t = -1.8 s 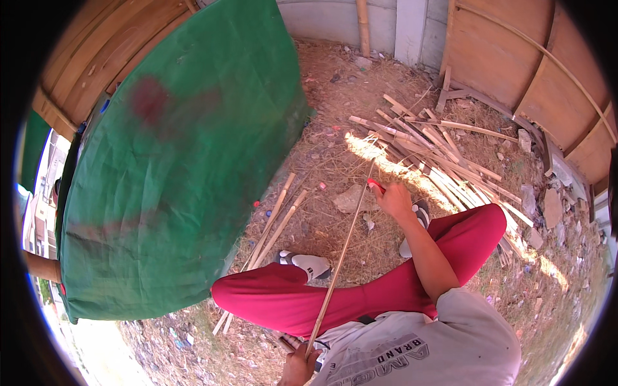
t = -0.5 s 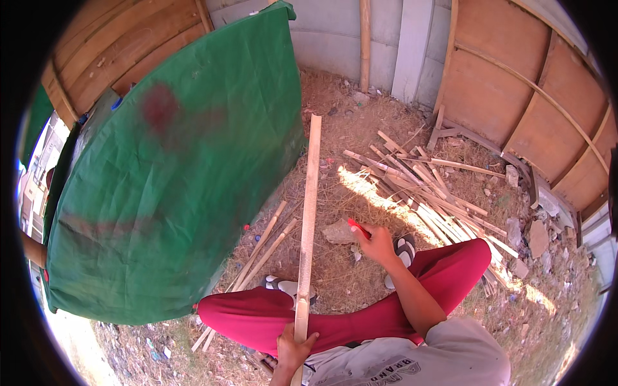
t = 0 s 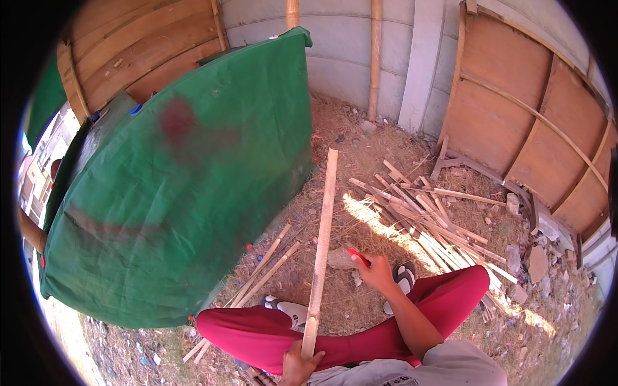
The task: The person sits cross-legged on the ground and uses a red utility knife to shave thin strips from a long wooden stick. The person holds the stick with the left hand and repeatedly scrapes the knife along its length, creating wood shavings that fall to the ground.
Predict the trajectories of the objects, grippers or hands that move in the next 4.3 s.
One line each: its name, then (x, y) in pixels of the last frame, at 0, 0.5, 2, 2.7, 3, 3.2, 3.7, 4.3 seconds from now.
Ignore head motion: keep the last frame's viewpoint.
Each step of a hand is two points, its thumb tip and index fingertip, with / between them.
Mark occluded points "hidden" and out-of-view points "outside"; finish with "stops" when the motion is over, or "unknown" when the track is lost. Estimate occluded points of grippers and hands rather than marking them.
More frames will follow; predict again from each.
long flat bamboo stick: (322, 257) (320, 255) (322, 277) (328, 290) (321, 292) (321, 291) (332, 309) (302, 291)
red utility knife: (360, 258) (359, 260) (359, 261) (343, 282) (335, 293) (337, 288) (367, 254) (364, 251)
left hand: (325, 354)/(306, 345) (325, 353)/(307, 344) (328, 351)/(312, 343) (323, 340)/(324, 336) (322, 327)/(321, 328) (320, 328)/(317, 331) (314, 369)/(310, 371) (302, 371)/(300, 361)
right hand: (353, 257)/(357, 255) (352, 258)/(355, 257) (352, 260)/(355, 259) (336, 287)/(338, 282) (330, 298)/(336, 295) (332, 292)/(338, 290) (362, 255)/(366, 255) (358, 249)/(361, 250)

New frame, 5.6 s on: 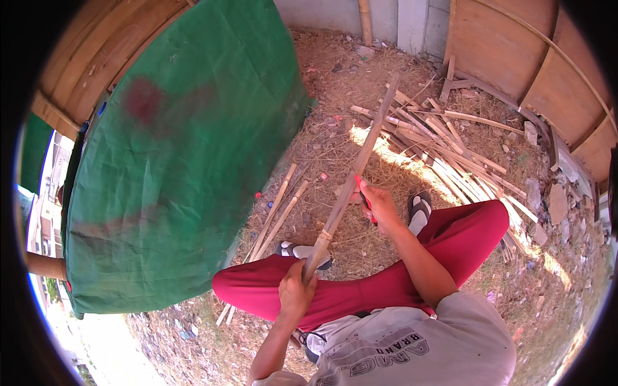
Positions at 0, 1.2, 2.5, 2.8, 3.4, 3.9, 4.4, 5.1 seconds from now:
long flat bamboo stick: (343, 203) (339, 208) (323, 219) (322, 225) (336, 243) (332, 260) (309, 222) (295, 220)
red utility knife: (366, 200) (369, 196) (338, 226) (335, 225) (365, 185) (380, 172) (376, 175) (374, 179)
left hand: (317, 276)/(306, 261) (303, 265)/(298, 258) (327, 267)/(318, 269) (329, 275)/(316, 276) (327, 306)/(317, 307) (301, 348)/(293, 344) (304, 332)/(293, 334) (306, 309)/(295, 308)
right hand: (363, 181)/(351, 194) (368, 179)/(353, 190) (332, 232)/(336, 225) (331, 231)/(337, 223) (359, 188)/(366, 186) (376, 172)/(383, 174) (371, 179)/(382, 177) (368, 182)/(376, 175)

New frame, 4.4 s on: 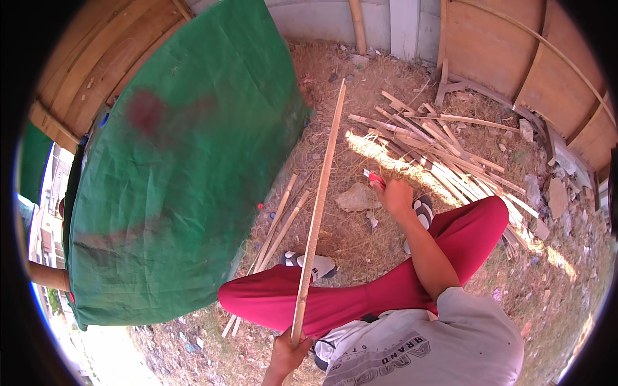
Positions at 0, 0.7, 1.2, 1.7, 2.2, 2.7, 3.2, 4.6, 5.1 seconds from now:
long flat bamboo stick: (314, 230) (300, 228) (321, 226) (323, 229) (321, 235) (322, 235) (325, 238) (343, 256) (321, 259)
red utility knife: (378, 181) (376, 185) (342, 228) (343, 228) (339, 234) (339, 233) (343, 225) (384, 177) (348, 166)
left hand: (313, 339)/(302, 341) (314, 316)/(303, 315) (332, 271)/(324, 266) (338, 271)/(327, 273) (323, 280)/(317, 279) (323, 280)/(318, 278) (324, 283)/(320, 281) (314, 352)/(305, 348) (311, 364)/(311, 351)
right hand: (373, 185)/(383, 183) (370, 188)/(378, 181) (336, 231)/(337, 225) (337, 233)/(340, 226) (334, 240)/(338, 232) (334, 237)/(339, 229) (339, 229)/(345, 221) (378, 177)/(382, 177) (345, 167)/(355, 169)

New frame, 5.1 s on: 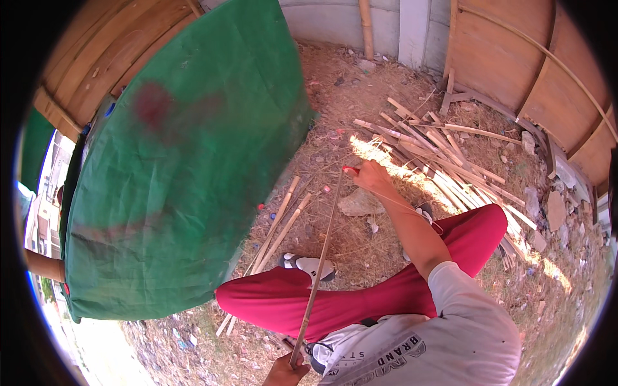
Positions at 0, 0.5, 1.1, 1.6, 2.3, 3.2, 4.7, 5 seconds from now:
long flat bamboo stick: (322, 262) (318, 271) (309, 252) (330, 239) (334, 242) (348, 253) (321, 249) (321, 246)
red utility knife: (351, 171) (349, 176) (347, 202) (344, 235) (349, 247) (383, 188) (386, 200) (381, 199)
left hand: (308, 367)/(308, 353) (305, 375)/(300, 371) (308, 351)/(301, 351) (337, 295)/(328, 299) (336, 294)/(330, 296) (319, 346)/(312, 347) (327, 329)/(317, 334) (330, 322)/(319, 326)
right hand: (349, 172)/(357, 174) (349, 176)/(361, 176) (397, 171)/(404, 170) (339, 241)/(342, 233) (344, 254)/(349, 245) (375, 191)/(380, 191) (382, 188)/(371, 191) (379, 193)/(369, 189)

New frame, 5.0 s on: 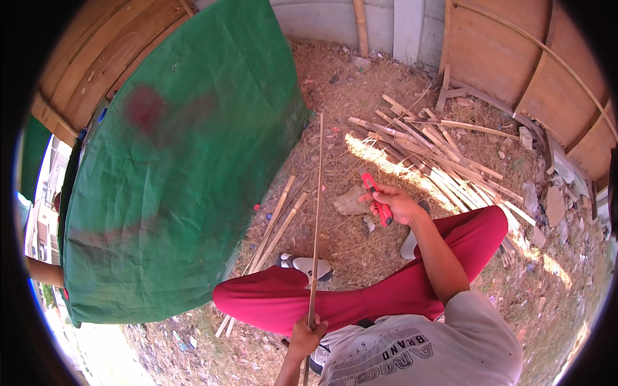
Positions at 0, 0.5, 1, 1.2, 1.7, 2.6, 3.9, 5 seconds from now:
long flat bamboo stick: (317, 246) (321, 244) (330, 239) (329, 232) (325, 209) (324, 212) (328, 225) (336, 245)
red utility knife: (377, 198) (374, 191) (348, 233) (344, 239) (342, 243) (339, 240) (348, 222) (369, 166)
left hand: (327, 323)/(316, 327) (330, 318)/(321, 323) (335, 298)/(326, 300) (330, 287)/(324, 289) (319, 289)/(310, 285) (318, 293)/(307, 288) (319, 312)/(310, 308) (310, 345)/(304, 342)
right hand: (375, 191)/(364, 187) (373, 190)/(362, 187) (343, 237)/(343, 227) (340, 247)/(344, 237) (339, 249)/(344, 239) (338, 247)/(342, 235) (344, 227)/(349, 218) (364, 168)/(370, 168)

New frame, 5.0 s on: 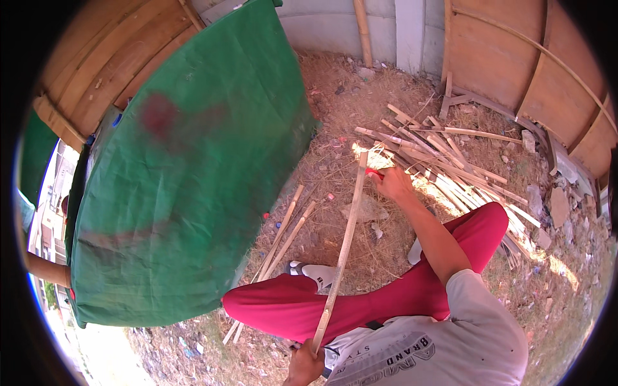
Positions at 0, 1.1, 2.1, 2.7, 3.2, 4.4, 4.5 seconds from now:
long flat bamboo stick: (345, 251) (343, 273) (326, 252) (338, 241) (346, 243) (352, 239) (356, 241)
red utility knife: (376, 174) (397, 164) (387, 192) (356, 244) (364, 230) (376, 209) (383, 195)
left hand: (320, 349)/(313, 346) (312, 376)/(311, 374) (326, 324)/(317, 328) (342, 292)/(333, 295) (344, 297)/(338, 299) (342, 314)/(335, 316) (341, 317)/(334, 319)
right hand: (371, 176)/(377, 176) (394, 165)/(405, 166) (386, 187)/(377, 197) (353, 249)/(356, 240) (359, 237)/(363, 229) (373, 208)/(376, 204) (374, 204)/(378, 200)

